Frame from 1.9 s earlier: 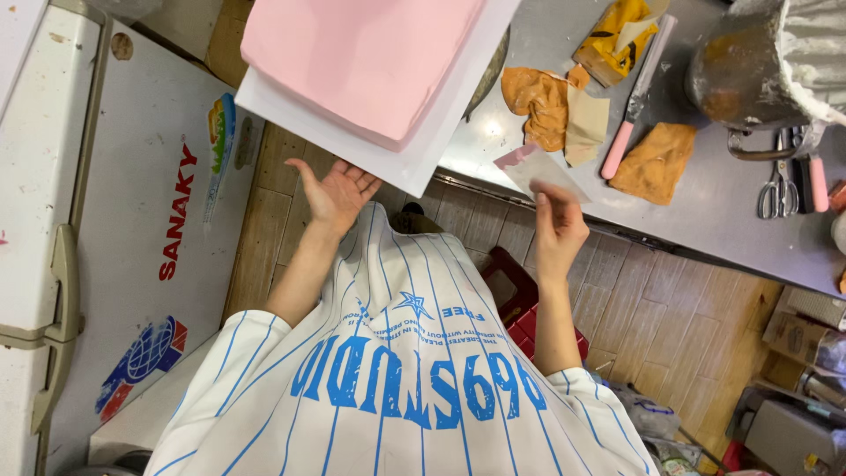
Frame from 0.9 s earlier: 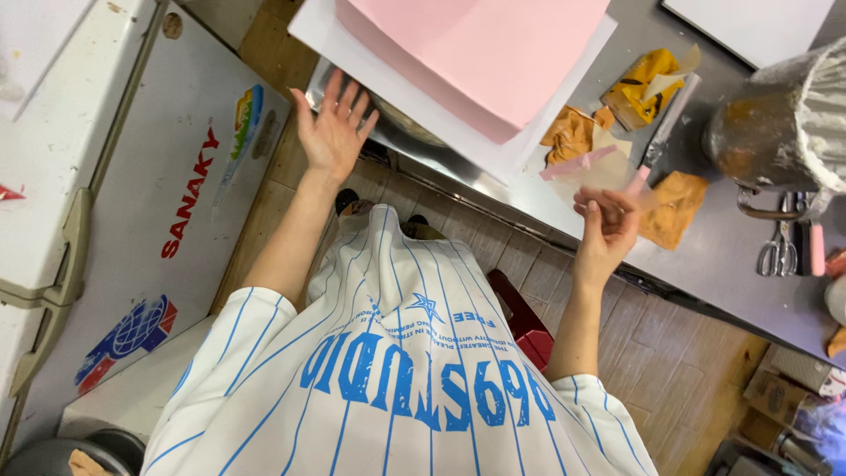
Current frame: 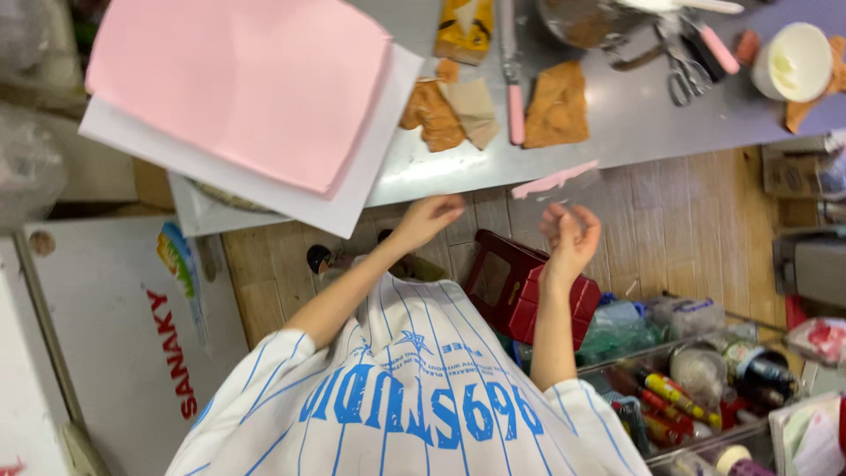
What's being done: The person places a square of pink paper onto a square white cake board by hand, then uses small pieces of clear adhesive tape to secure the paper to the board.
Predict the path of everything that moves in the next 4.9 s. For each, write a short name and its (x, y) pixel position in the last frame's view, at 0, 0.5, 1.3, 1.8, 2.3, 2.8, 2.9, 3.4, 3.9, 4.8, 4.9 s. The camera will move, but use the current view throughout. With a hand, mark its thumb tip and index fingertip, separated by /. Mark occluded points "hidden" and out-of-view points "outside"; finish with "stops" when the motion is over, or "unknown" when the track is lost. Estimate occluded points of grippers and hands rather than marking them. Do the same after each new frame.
pink square cake on white board: (241, 86) (241, 86) (241, 86) (241, 86) (241, 86) (241, 86) (241, 86) (247, 113) (273, 126) (281, 136) (283, 135)
clear plastic scraper sheet: (560, 192) (561, 225) (522, 220) (533, 225) (540, 224) (614, 174) (594, 179) (460, 158) (383, 178) (372, 171) (375, 170)
beige paper tissue: (472, 110) (490, 87) (494, 207) (522, 213) (511, 232) (482, 215) (456, 182) (404, 153) stops
left hand: (456, 213)/(456, 202) (470, 110)/(475, 105) (511, 195)/(518, 157) (528, 192)/(518, 162) (521, 220)/(520, 192) (488, 194)/(486, 187) (462, 161)/(461, 158) (349, 203)/(352, 178) (327, 219)/(327, 204) (326, 222)/(332, 211) (326, 222)/(331, 210)
right hand: (569, 215)/(576, 208) (581, 237)/(580, 234) (534, 201)/(537, 204) (564, 224)/(560, 221) (572, 228)/(574, 223) (671, 188)/(658, 188) (652, 195)/(641, 193) (473, 164)/(475, 151) (397, 178)/(398, 170) (382, 175)/(389, 168) (384, 173)/(391, 167)

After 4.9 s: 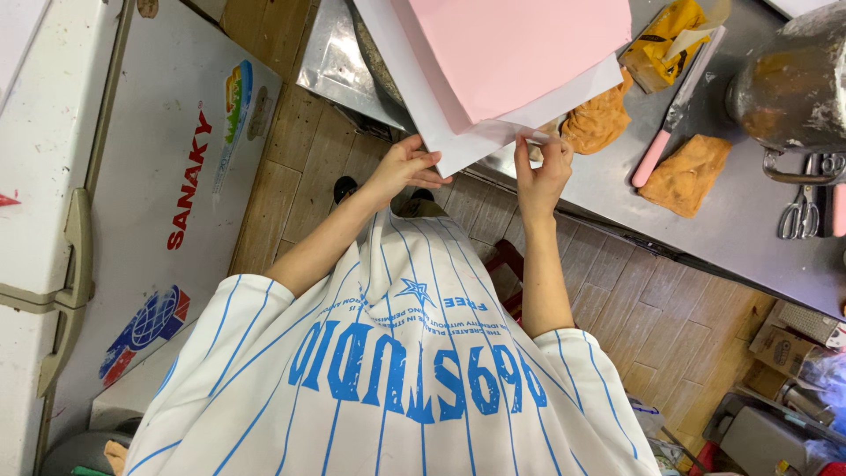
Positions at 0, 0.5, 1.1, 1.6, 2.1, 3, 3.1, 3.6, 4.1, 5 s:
pink square cake on white board: (510, 48) (520, 46) (523, 44) (531, 43) (513, 59) (531, 41) (529, 42) (525, 45) (533, 47) (546, 23)
clear plastic scraper sheet: (513, 132) (561, 113) (626, 86) (676, 98) (686, 149) (510, 145) (503, 140) (510, 123) (534, 110) (644, 61)
left hand: (438, 152)/(441, 143) (430, 148)/(435, 141) (418, 144)/(424, 136) (417, 145)/(422, 136) (347, 92)/(363, 94) (428, 131)/(430, 116) (426, 129)/(429, 114) stops
right hand: (519, 139)/(531, 138) (562, 122)/(571, 124) (621, 106)/(632, 112) (667, 125)/(677, 131) (700, 175)/(696, 169) (523, 153)/(527, 147) (519, 145)/(523, 141) (515, 129)/(523, 127) (536, 118)/(544, 116) (638, 75)/(643, 76)

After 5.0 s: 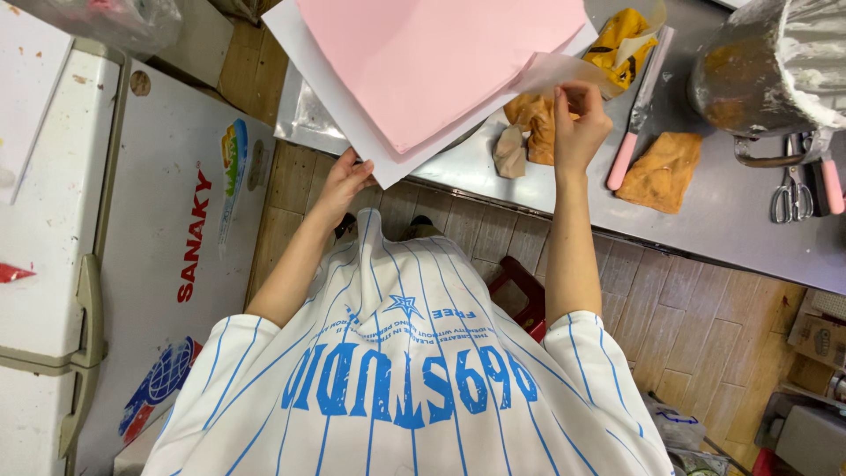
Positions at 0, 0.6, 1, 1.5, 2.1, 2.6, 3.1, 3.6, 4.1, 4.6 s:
pink square cake on white board: (434, 58) (448, 43) (450, 44) (450, 44) (450, 44) (450, 44) (450, 44) (450, 44) (450, 44) (461, 20)
clear plastic scraper sheet: (563, 74) (637, 60) (673, 161) (575, 209) (560, 215) (558, 226) (548, 222) (690, 247) (600, 173) (630, 41)
beige paper tissue: (510, 152) (510, 152) (510, 152) (526, 140) (546, 156) (534, 191) (557, 192) (568, 219) (586, 198) (603, 180)
left hand: (371, 161)/(373, 144) (356, 157)/(365, 148) (415, 193)/(426, 188) (523, 151)/(510, 144) (545, 169)/(541, 156) (543, 205)/(536, 199) (570, 186)/(567, 182) (592, 212)/(582, 205) (500, 190)/(499, 186) (337, 135)/(358, 133)
right hand: (560, 88)/(566, 88) (642, 89)/(648, 86) (679, 183)/(680, 178) (596, 213)/(637, 194) (578, 205)/(599, 171) (570, 208)/(566, 209) (597, 211)/(570, 221) (741, 259)/(712, 253) (602, 195)/(610, 184) (614, 88)/(635, 64)

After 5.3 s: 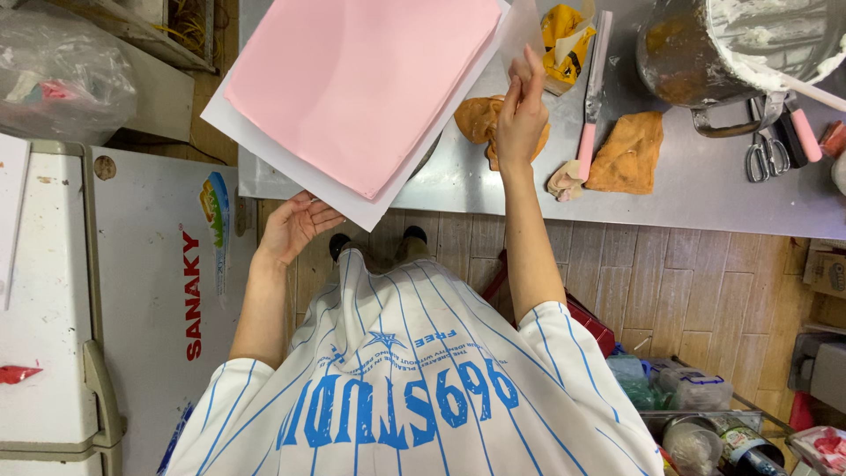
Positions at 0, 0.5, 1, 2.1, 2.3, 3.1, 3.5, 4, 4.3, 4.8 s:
pink square cake on white board: (362, 82) (364, 82) (356, 89) (381, 138) (370, 146) (348, 135) (357, 145) stops
clear plastic scraper sheet: (521, 37) (492, 59) (443, 129) (591, 191) (590, 185) (456, 238) (376, 221) (369, 205) (368, 206) (392, 191)
left hand: (303, 200)/(328, 190) (305, 202)/(329, 190) (306, 205)/(330, 186) (318, 236)/(380, 217) (312, 252)/(366, 226) (238, 211)/(310, 198) (258, 220)/(334, 207) stops
right hand: (518, 79)/(529, 50) (487, 100)/(497, 74) (439, 167)/(446, 142) (585, 212)/(594, 206) (583, 208)/(593, 202) (478, 247)/(484, 242) (395, 225)/(398, 221) (385, 211)/(387, 208) (381, 211)/(383, 207) (397, 205)/(401, 205)

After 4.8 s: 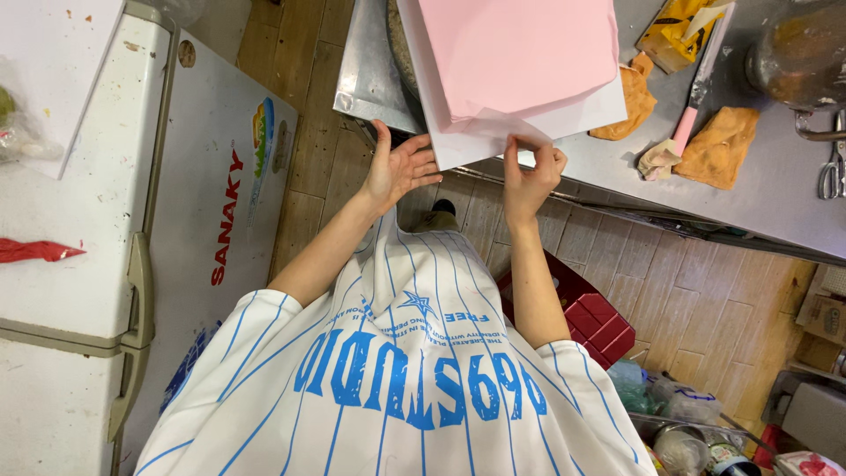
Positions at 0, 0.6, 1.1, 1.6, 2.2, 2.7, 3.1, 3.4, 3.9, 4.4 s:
pink square cake on white board: (516, 56) (513, 52) (499, 42) (478, 20) (475, 20) (475, 24) (488, 40) (483, 47) (474, 57) (491, 46)
clear plastic scraper sheet: (510, 126) (589, 111) (684, 110) (644, 60) (596, 88) (518, 177) (644, 207) (640, 194) (586, 174) (544, 179)
left hand: (374, 124)/(436, 136) (379, 123)/(442, 137) (403, 125)/(456, 144) (418, 121)/(469, 142) (424, 120)/(476, 140) (428, 117)/(488, 138) (393, 114)/(447, 131) (310, 103)/(370, 97) (294, 88)/(351, 80) (299, 80)/(355, 82)
right hand: (511, 141)/(516, 141) (582, 127)/(592, 127) (665, 143)/(682, 133) (632, 100)/(640, 88) (573, 126)/(580, 114) (533, 209)/(540, 199) (631, 232)/(641, 224) (632, 220)/(640, 212) (586, 201)/(592, 192) (550, 195)/(555, 189)

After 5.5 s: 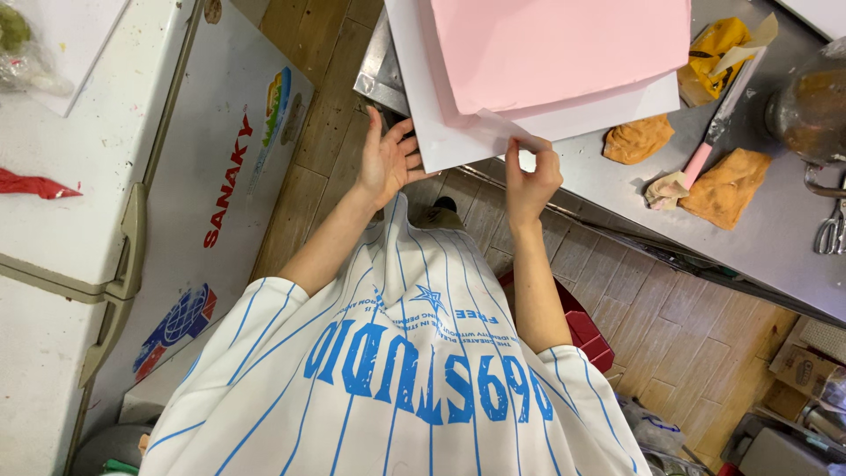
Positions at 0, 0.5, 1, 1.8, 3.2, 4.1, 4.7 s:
pink square cake on white board: (555, 50) (553, 51) (554, 53) (590, 13) stops
clear plastic scraper sheet: (510, 130) (619, 139) (634, 194) (664, 310) (680, 275) (763, 268) (632, 202)
beige paper tissue: (747, 50) (747, 50) (747, 50) (747, 50) (728, 244) (653, 249) (646, 144)
left hand: (368, 112)/(422, 118) (360, 110)/(416, 118) (362, 107)/(415, 117) (686, 133)/(681, 112) (724, 246)/(728, 242) (654, 245)/(658, 246) (592, 189)/(592, 153)
right hand: (515, 141)/(521, 140) (613, 159)/(620, 158) (665, 211)/(671, 203) (665, 322)/(678, 325) (723, 282)/(722, 283) (808, 286)/(799, 282) (626, 208)/(635, 203)

